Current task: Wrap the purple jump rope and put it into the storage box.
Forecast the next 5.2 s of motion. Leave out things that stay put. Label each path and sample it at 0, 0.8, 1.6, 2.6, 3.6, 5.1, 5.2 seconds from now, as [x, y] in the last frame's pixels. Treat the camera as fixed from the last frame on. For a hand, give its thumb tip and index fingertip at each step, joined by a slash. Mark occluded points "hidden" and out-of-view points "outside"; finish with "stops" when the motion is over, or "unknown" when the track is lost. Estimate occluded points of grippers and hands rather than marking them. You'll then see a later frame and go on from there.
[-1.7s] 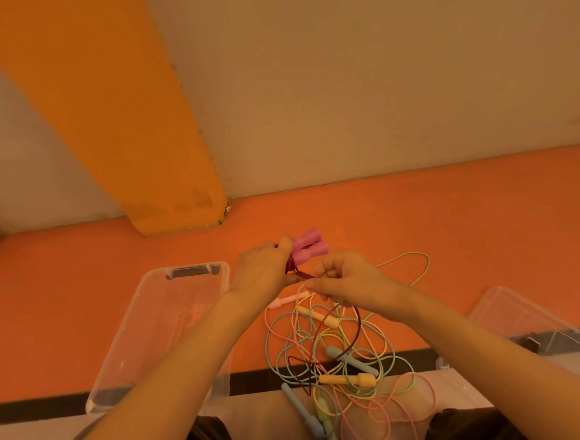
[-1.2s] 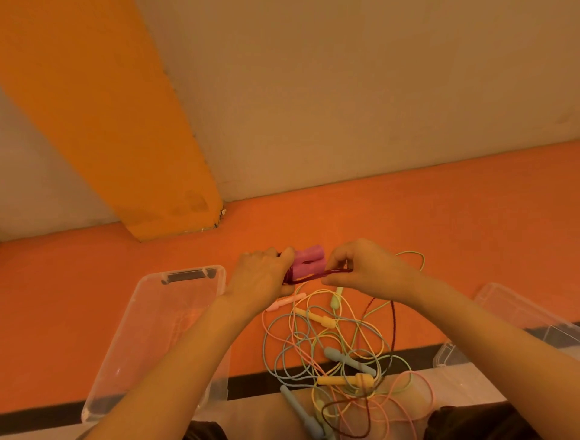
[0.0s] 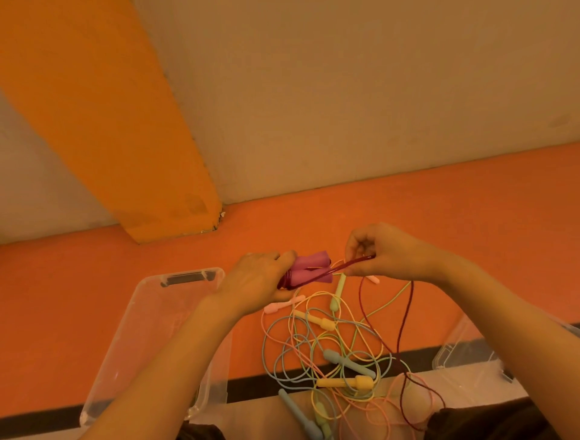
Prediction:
purple jump rope: [297, 273] [308, 280] [329, 293] [330, 291] [333, 303] [287, 248] [285, 247]
left hand: [303, 283]/[295, 251] [310, 291]/[306, 256] [327, 308]/[321, 274] [329, 302]/[337, 256] [328, 309]/[342, 267] [297, 265]/[290, 220] [297, 264]/[290, 221]
right hand: [342, 275]/[348, 264] [336, 241]/[359, 256] [336, 230]/[360, 249] [326, 235]/[348, 252] [346, 228]/[371, 259] [349, 231]/[366, 264] [349, 231]/[366, 265]

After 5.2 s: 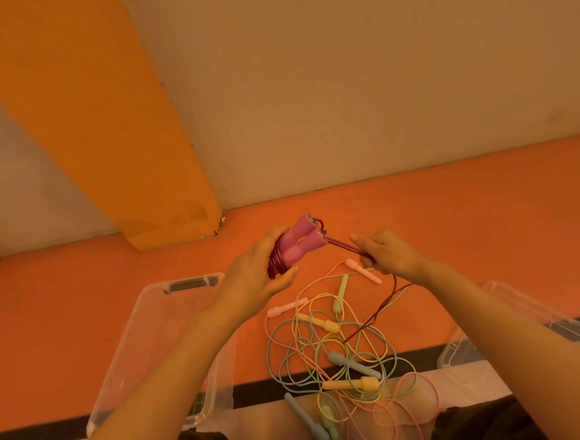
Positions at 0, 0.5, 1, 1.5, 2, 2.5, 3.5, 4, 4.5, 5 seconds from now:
purple jump rope: [287, 251] [270, 240] [267, 240] [269, 239] [268, 244] [257, 241] [279, 260] [291, 274] [307, 289] [310, 289]
left hand: [299, 267]/[291, 225] [282, 249]/[266, 228] [278, 248]/[261, 231] [281, 246]/[263, 230] [290, 266]/[260, 235] [276, 264]/[248, 230] [285, 270]/[269, 244] [293, 281]/[287, 252] [310, 299]/[309, 265] [311, 301]/[309, 267]
right hand: [349, 233]/[367, 266] [329, 256]/[320, 263] [315, 274]/[311, 285] [314, 282]/[311, 283] [311, 271]/[306, 283] [309, 277]/[304, 289] [289, 284]/[294, 304] [317, 276]/[322, 266] [325, 267]/[324, 263] [337, 263]/[339, 260]

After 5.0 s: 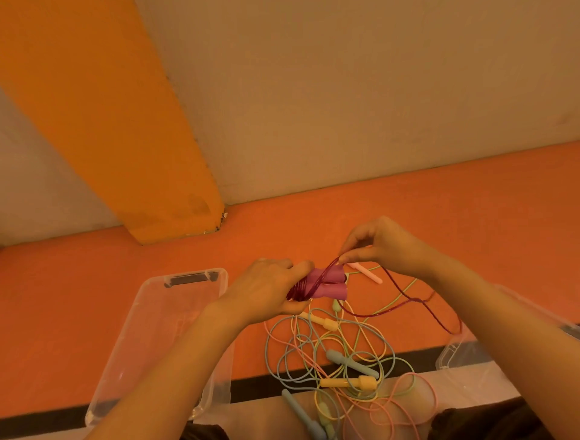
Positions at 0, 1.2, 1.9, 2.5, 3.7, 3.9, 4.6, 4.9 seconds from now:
purple jump rope: [310, 286] [324, 291] [294, 262] [284, 252] [259, 233] [260, 237] [261, 247] [272, 257]
left hand: [311, 298]/[310, 264] [325, 304]/[332, 256] [303, 279]/[302, 236] [293, 268]/[288, 228] [271, 236]/[255, 217] [270, 243]/[252, 219] [275, 270]/[251, 235] [285, 274]/[264, 240]
right hand: [338, 261]/[340, 258] [332, 262]/[331, 264] [338, 258]/[335, 264] [339, 260]/[331, 266] [303, 278]/[308, 290] [307, 273]/[302, 283] [300, 280]/[306, 294] [292, 281]/[299, 289]

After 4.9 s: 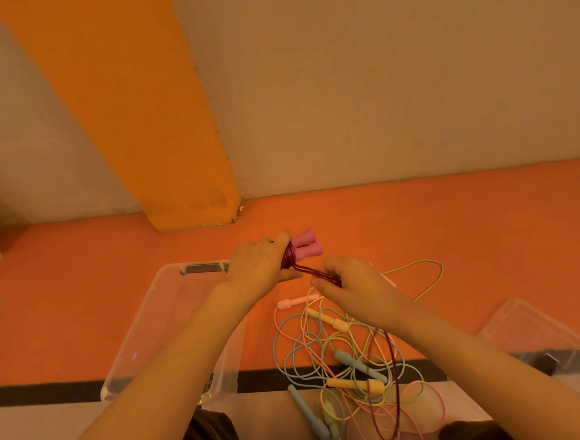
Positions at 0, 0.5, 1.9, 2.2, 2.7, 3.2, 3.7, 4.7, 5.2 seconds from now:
purple jump rope: [292, 252] [317, 272] [340, 284] [328, 275] [304, 239] [281, 222] [281, 239] [318, 288] [341, 298]
left hand: [303, 270]/[284, 235] [324, 282]/[323, 241] [347, 299]/[352, 255] [338, 288]/[339, 243] [315, 253]/[308, 214] [296, 224]/[278, 199] [292, 249]/[272, 221] [321, 298]/[326, 255] [336, 319]/[328, 275]
right hand: [312, 278]/[317, 286] [337, 256]/[344, 254] [360, 239]/[363, 256] [376, 222]/[377, 250] [377, 222]/[373, 246] [344, 256]/[343, 272] [328, 276]/[328, 278] [341, 268]/[345, 267] [345, 255]/[358, 271]

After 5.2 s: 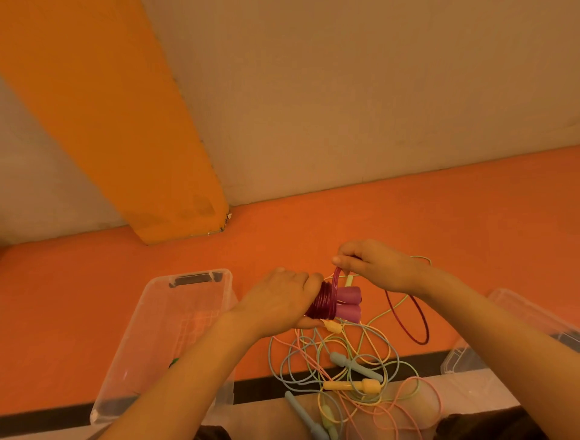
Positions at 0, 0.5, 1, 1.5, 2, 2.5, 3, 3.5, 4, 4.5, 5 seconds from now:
purple jump rope: [328, 301] [336, 308] [335, 309] [328, 303] [319, 296] [307, 280] [293, 261] [279, 245] [279, 250] [282, 255] [290, 275]
left hand: [325, 322]/[315, 279] [333, 323]/[347, 272] [331, 323]/[343, 277] [327, 317]/[338, 271] [321, 312]/[327, 267] [315, 298]/[320, 248] [303, 277]/[298, 234] [290, 254]/[276, 224] [285, 259]/[272, 229] [288, 262]/[276, 229] [294, 282]/[293, 246]
right hand: [330, 258]/[343, 273] [332, 266]/[340, 278] [335, 268]/[339, 282] [342, 249]/[355, 277] [350, 244]/[354, 277] [355, 236]/[349, 270] [351, 251]/[342, 268] [336, 261]/[326, 270] [314, 285]/[317, 291] [326, 296]/[331, 305] [315, 282]/[319, 275]

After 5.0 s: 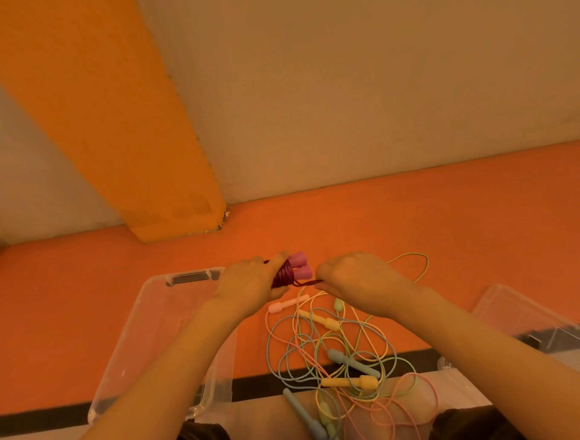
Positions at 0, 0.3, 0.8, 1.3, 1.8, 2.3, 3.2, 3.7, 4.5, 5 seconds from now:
purple jump rope: [285, 273] [301, 291] [310, 294] [320, 297] [322, 303] [313, 300] [300, 288] [299, 288] [299, 286] [303, 274]
left hand: [291, 280]/[289, 244] [304, 300]/[309, 261] [313, 303]/[321, 263] [317, 313]/[319, 268] [314, 316]/[335, 279] [305, 317]/[327, 278] [298, 301]/[314, 263] [296, 301]/[312, 264] [296, 299]/[311, 264] [313, 291]/[317, 248]
right hand: [310, 280]/[314, 273] [318, 272]/[324, 267] [318, 259]/[333, 256] [327, 249]/[347, 257] [325, 260]/[346, 259] [337, 270]/[335, 255] [349, 255]/[342, 242] [356, 275]/[343, 240] [365, 262]/[356, 235] [363, 253]/[361, 247]

